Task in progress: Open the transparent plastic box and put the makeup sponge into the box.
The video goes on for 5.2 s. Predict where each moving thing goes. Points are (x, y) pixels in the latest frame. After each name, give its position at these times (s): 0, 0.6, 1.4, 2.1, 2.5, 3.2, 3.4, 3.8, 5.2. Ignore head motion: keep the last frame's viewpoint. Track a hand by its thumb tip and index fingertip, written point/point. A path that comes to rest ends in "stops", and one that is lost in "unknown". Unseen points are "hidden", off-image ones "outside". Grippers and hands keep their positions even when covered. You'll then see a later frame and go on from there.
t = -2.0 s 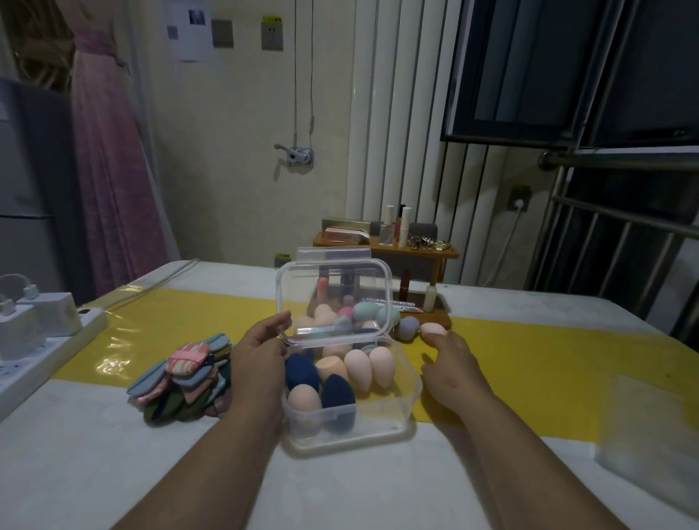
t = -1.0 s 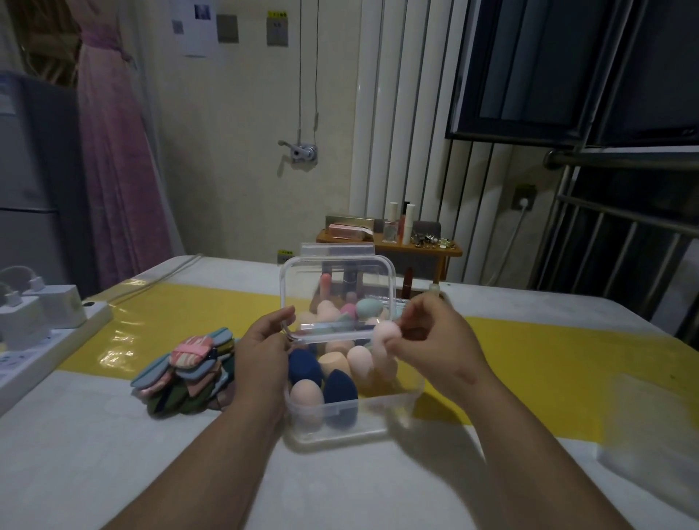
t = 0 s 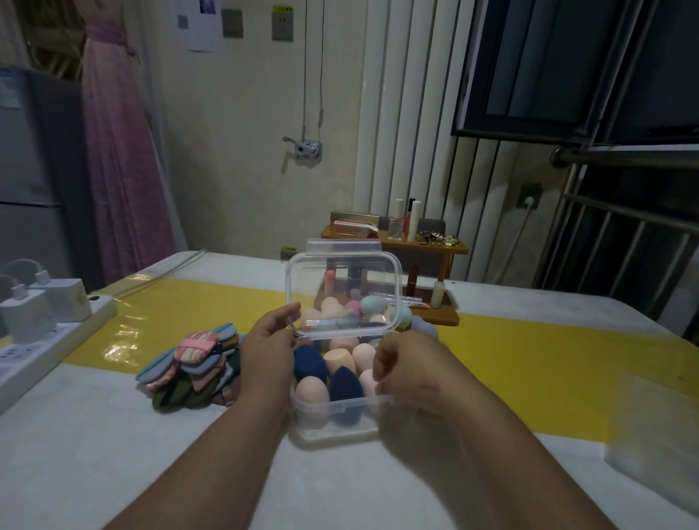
lavender makeup sponge: (424, 326) (424, 326) (418, 328) (417, 342) (431, 343) (440, 321) (409, 337) (397, 363) (389, 371)
right hand: (381, 379)/(373, 370) (390, 367)/(376, 376) (423, 358)/(421, 313) (413, 344)/(424, 333) (427, 349)/(429, 325) (433, 324)/(443, 304) (400, 338)/(408, 326) (389, 354)/(394, 346) (387, 372)/(394, 350)

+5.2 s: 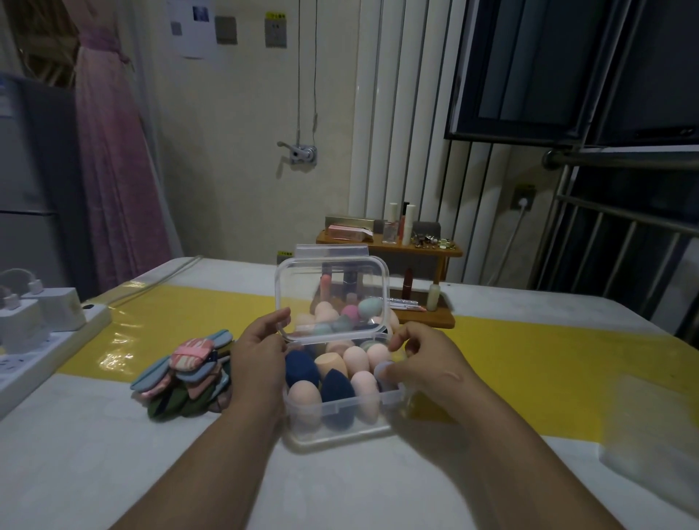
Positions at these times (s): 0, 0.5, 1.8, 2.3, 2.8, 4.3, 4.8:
light blue makeup sponge: hidden (420, 346) (326, 381) (322, 395) (318, 416) (306, 422) (306, 422)
left hand: (279, 349)/(294, 311) (279, 347)/(292, 310) (286, 344)/(297, 310) (289, 341)/(300, 309) (293, 339)/(301, 309) (279, 347)/(290, 308) (266, 349)/(279, 308)
right hand: (383, 377)/(390, 354) (431, 359)/(417, 341) (311, 378)/(321, 368) (311, 389)/(307, 389) (319, 396)/(324, 397) (422, 318)/(410, 318) (374, 356)/(382, 317)

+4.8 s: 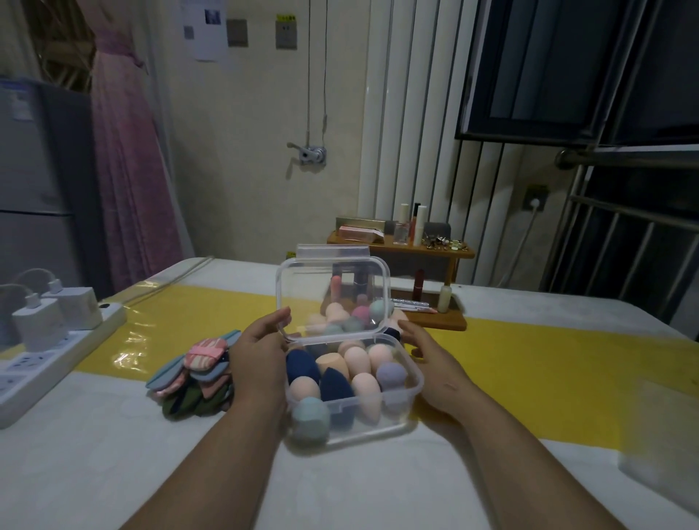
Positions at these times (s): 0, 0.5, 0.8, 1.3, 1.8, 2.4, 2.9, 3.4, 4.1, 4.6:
clear plastic box with hinged lid: (349, 378) (352, 379) (356, 381) (368, 382) (364, 383) (364, 383) (364, 383) (364, 382) (364, 382) (357, 381)
navy blue makeup sponge: (391, 334) (399, 332) (419, 337) (440, 320) (367, 387) (366, 410) (364, 416) (364, 417) (356, 406) (356, 406)
left hand: (278, 350)/(291, 310) (282, 351)/(295, 312) (287, 350)/(299, 311) (302, 350)/(310, 312) (302, 348)/(309, 312) (300, 346)/(311, 310) (299, 345)/(310, 312) (299, 344)/(310, 312) (298, 346)/(309, 311) (288, 352)/(299, 311)
right hand: (386, 358)/(394, 319) (404, 357)/(399, 327) (433, 345)/(427, 326) (441, 321)/(454, 310) (348, 387)/(353, 378) (352, 395)/(362, 406) (348, 402)/(363, 396) (359, 399)/(361, 394) (379, 337)/(374, 343) (426, 343)/(418, 333)

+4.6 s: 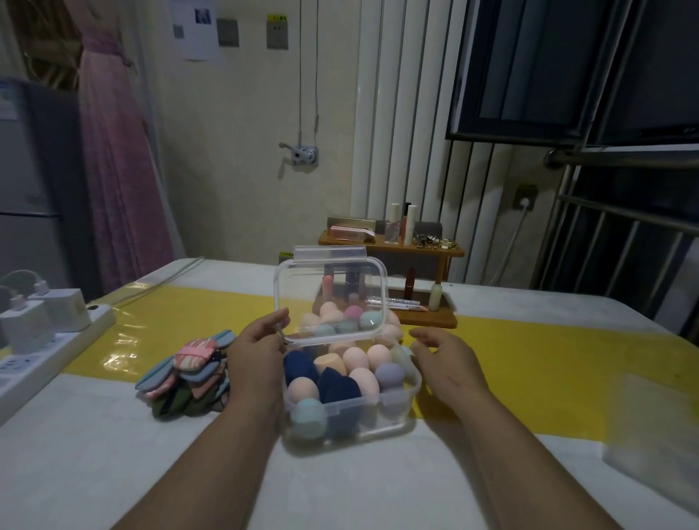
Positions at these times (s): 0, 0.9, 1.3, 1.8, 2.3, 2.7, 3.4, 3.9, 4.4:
mint green makeup sponge: (402, 355) (375, 384) (371, 385) (373, 400) (374, 410) stops
pale pink makeup sponge: hidden (388, 332) (388, 332) (388, 332) (388, 332) (388, 332) (388, 332) (389, 335) (418, 328)
right hand: (416, 340)/(408, 331) (372, 363)/(365, 378) (362, 387)/(359, 375) (373, 385)/(366, 382) (375, 386)/(373, 383) (387, 378)/(366, 398) (422, 350)/(401, 326) (380, 373)/(390, 321) (414, 325)/(412, 313)

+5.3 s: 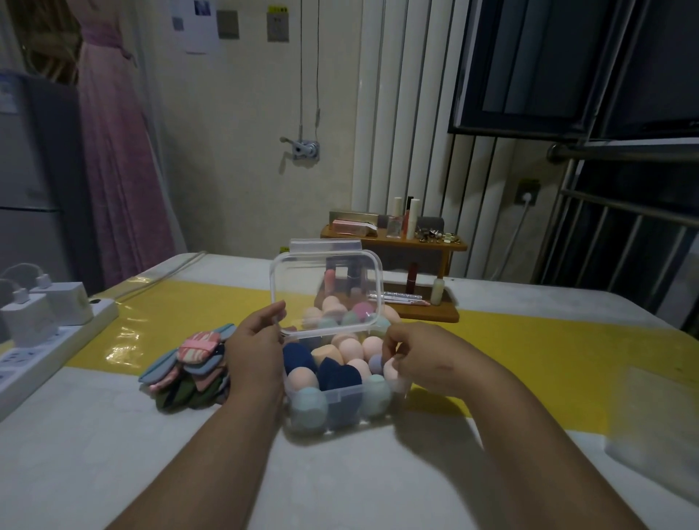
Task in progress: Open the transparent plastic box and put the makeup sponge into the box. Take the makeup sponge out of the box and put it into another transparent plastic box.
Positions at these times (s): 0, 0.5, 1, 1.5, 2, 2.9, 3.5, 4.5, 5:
clear plastic box with hinged lid: (345, 373) (343, 371) (344, 372) (345, 371) (346, 372) (368, 374) (381, 378) (381, 373) (401, 347)
pale pink makeup sponge: (395, 373) (398, 390) (398, 393) (398, 395) (399, 398) (421, 387) stops
left hand: (273, 341)/(285, 303) (273, 340)/(284, 303) (273, 339)/(284, 302) (273, 340)/(284, 300) (274, 341)/(285, 301) (317, 331)/(311, 289) (338, 332)/(351, 322) (358, 411)/(354, 334) (378, 368)/(349, 301)
right hand: (399, 365)/(385, 362) (383, 368)/(381, 368) (377, 382)/(371, 374) (379, 370)/(381, 357) (392, 393)/(389, 380) (431, 286)/(413, 287) (424, 343)/(417, 330) (405, 414)/(407, 334) (430, 371)/(429, 316)

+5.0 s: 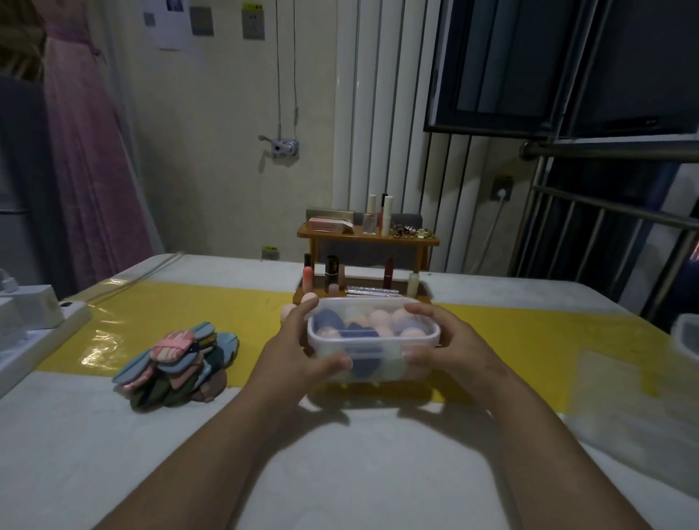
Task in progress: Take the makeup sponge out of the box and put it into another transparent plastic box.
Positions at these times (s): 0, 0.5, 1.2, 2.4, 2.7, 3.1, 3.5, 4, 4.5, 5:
clear plastic box with hinged lid: (372, 339) (427, 319) (490, 325) (494, 335) stops
clear plastic box with white rim: (688, 348) (688, 348) (688, 348) (688, 348) outside outside (541, 327) (347, 362) (342, 371) (338, 354)
left hand: (351, 360)/(323, 296) (410, 327)/(383, 288) (452, 329)/(446, 300) (621, 355)/(615, 288) outside (681, 375)/(671, 304) (475, 319)/(474, 276) (310, 331)/(320, 308) (305, 351)/(314, 327) (331, 356)/(315, 306)
right hand: (399, 360)/(400, 309) (466, 318)/(457, 302) (520, 326)/(523, 315) outside outside outside (545, 308)/(534, 295) (377, 325)/(373, 329) (369, 358)/(361, 345) (364, 363)/(368, 327)

